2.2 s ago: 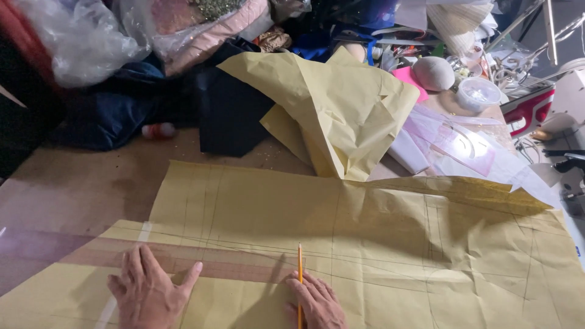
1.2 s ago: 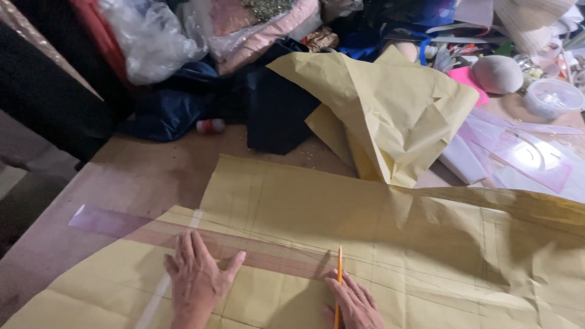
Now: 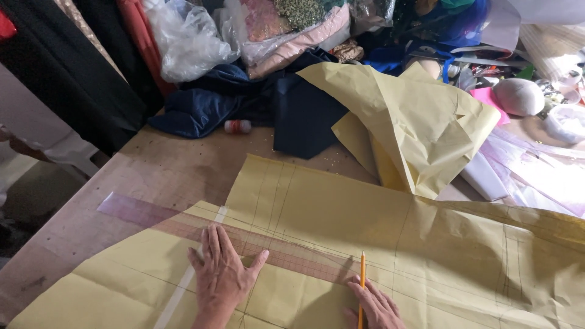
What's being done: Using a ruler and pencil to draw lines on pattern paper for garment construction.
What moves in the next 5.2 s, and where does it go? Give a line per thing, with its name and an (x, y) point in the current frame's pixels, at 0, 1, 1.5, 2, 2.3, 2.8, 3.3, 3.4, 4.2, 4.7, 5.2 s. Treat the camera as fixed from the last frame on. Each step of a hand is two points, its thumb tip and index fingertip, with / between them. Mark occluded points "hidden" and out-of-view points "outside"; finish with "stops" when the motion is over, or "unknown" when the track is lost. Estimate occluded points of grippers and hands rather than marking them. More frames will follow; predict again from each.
long translucent purple ruler: (230, 241) (229, 243) (225, 243) (217, 245) (219, 241) (234, 276) stops
yellow-orange pencil: (362, 289) (274, 243) (226, 218) (221, 218) (280, 234) (395, 250) (316, 287) (316, 286) (310, 289) (312, 290) (317, 286)
left hand: (266, 254)/(215, 227) (268, 252)/(215, 226) (265, 253)/(212, 229) (262, 254)/(214, 227) (268, 255)/(212, 229) (271, 289)/(221, 255) (208, 264)/(165, 231) stops

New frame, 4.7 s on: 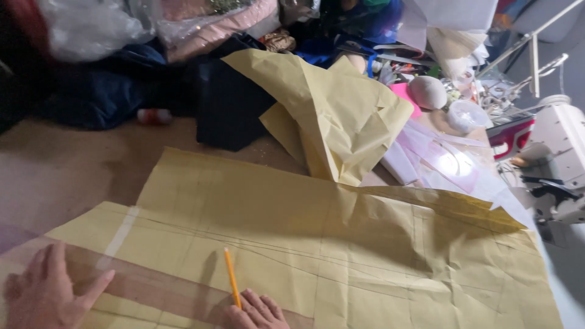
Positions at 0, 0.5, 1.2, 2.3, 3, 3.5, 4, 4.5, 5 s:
long translucent purple ruler: (142, 284) (145, 286) (154, 288) (173, 272) (191, 268) (191, 264) (186, 260) (182, 262) (163, 279)
yellow-orange pencil: (235, 288) (241, 283) (229, 292) (242, 283) (247, 279) (249, 276) (258, 271) (255, 274) (237, 287)
left hand: (109, 275)/(61, 244) (108, 275)/(53, 242) (107, 274)/(56, 243) (109, 273)/(55, 243) (107, 277)/(59, 245) (184, 255)/(130, 229) (188, 259)/(131, 229) (187, 259)/(129, 228) (180, 258)/(124, 231)
right hand: (224, 325)/(229, 306) (230, 308)/(240, 286) (231, 325)/(222, 311) (233, 327)/(236, 296) (240, 320)/(237, 290) (237, 319)/(239, 286) (245, 316)/(247, 285) (243, 319)/(244, 287) (227, 327)/(230, 300)

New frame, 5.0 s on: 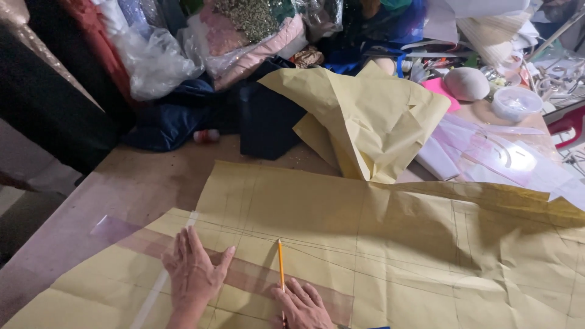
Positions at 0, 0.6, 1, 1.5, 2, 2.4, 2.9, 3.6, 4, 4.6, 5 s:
yellow-orange pencil: (282, 279) (296, 282) (292, 285) (273, 286) stops
left hand: (232, 249)/(189, 227) (233, 248)/(190, 227) (232, 248)/(191, 227) (232, 248)/(192, 227) (230, 247)/(200, 223) (230, 247)/(205, 223) (229, 248)/(209, 224) (215, 254)/(231, 235) stops
right hand: (274, 314)/(276, 290) (264, 322)/(286, 281) (271, 322)/(283, 283) outside/(265, 292) outside/(264, 293) outside/(264, 290) outside/(264, 290) outside/(264, 291) outside/(263, 293) outside/(262, 292) outside/(262, 292)

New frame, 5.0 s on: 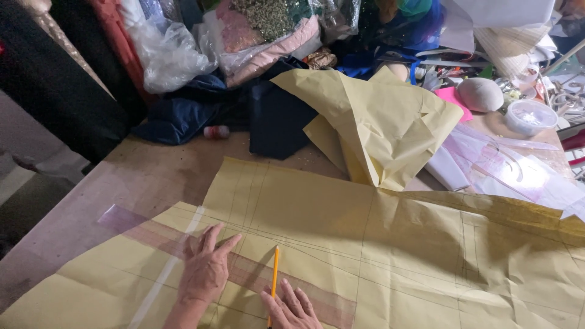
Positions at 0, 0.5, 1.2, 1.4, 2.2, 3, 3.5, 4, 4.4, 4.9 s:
right hand: outside/(265, 292) (275, 311)/(264, 294) (265, 308)/(268, 291) (265, 313)/(267, 293) (278, 307)/(268, 293) (270, 312)/(263, 296) (260, 318)/(262, 296) (260, 322)/(260, 296) (256, 328)/(261, 296) outside/(262, 295)

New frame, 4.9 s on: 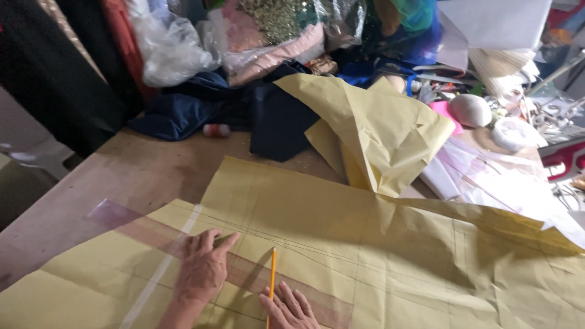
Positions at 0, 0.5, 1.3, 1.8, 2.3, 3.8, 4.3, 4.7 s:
long translucent purple ruler: (218, 262) (217, 259) (225, 264) (232, 264) (223, 243) (214, 239) (222, 239) (222, 240)
yellow-orange pencil: (271, 287) (271, 286) (270, 285) (276, 280) (299, 270) (304, 271) (318, 268) (315, 269)
left hand: (220, 250)/(236, 233) (222, 250)/(236, 234) (221, 250)/(234, 234) (204, 242)/(191, 223) (202, 240)/(171, 219) (204, 243)/(170, 224) (203, 245)/(183, 223) (201, 245)/(183, 225)
right hand: outside/(263, 295) outside/(263, 296) (268, 318)/(263, 296) (277, 306)/(268, 290) (289, 304)/(290, 274) (287, 303)/(295, 273) (300, 299)/(307, 269) (296, 304)/(305, 268)

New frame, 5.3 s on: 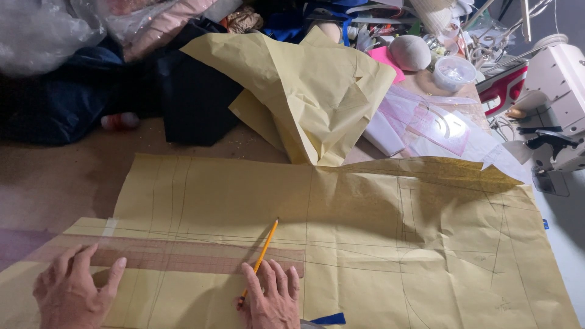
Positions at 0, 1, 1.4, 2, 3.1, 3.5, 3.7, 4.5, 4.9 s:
long translucent purple ruler: (146, 254) (166, 257) (147, 257) (147, 256) (148, 256) (149, 255) (147, 256) (169, 259) (166, 265)
right hand: (245, 300)/(245, 266) (249, 294)/(249, 265) (244, 303)/(247, 268) (244, 302)/(246, 267) (243, 304)/(245, 269) (243, 303)/(245, 268) (243, 307)/(245, 269) (256, 294)/(251, 268) (253, 296)/(247, 273)

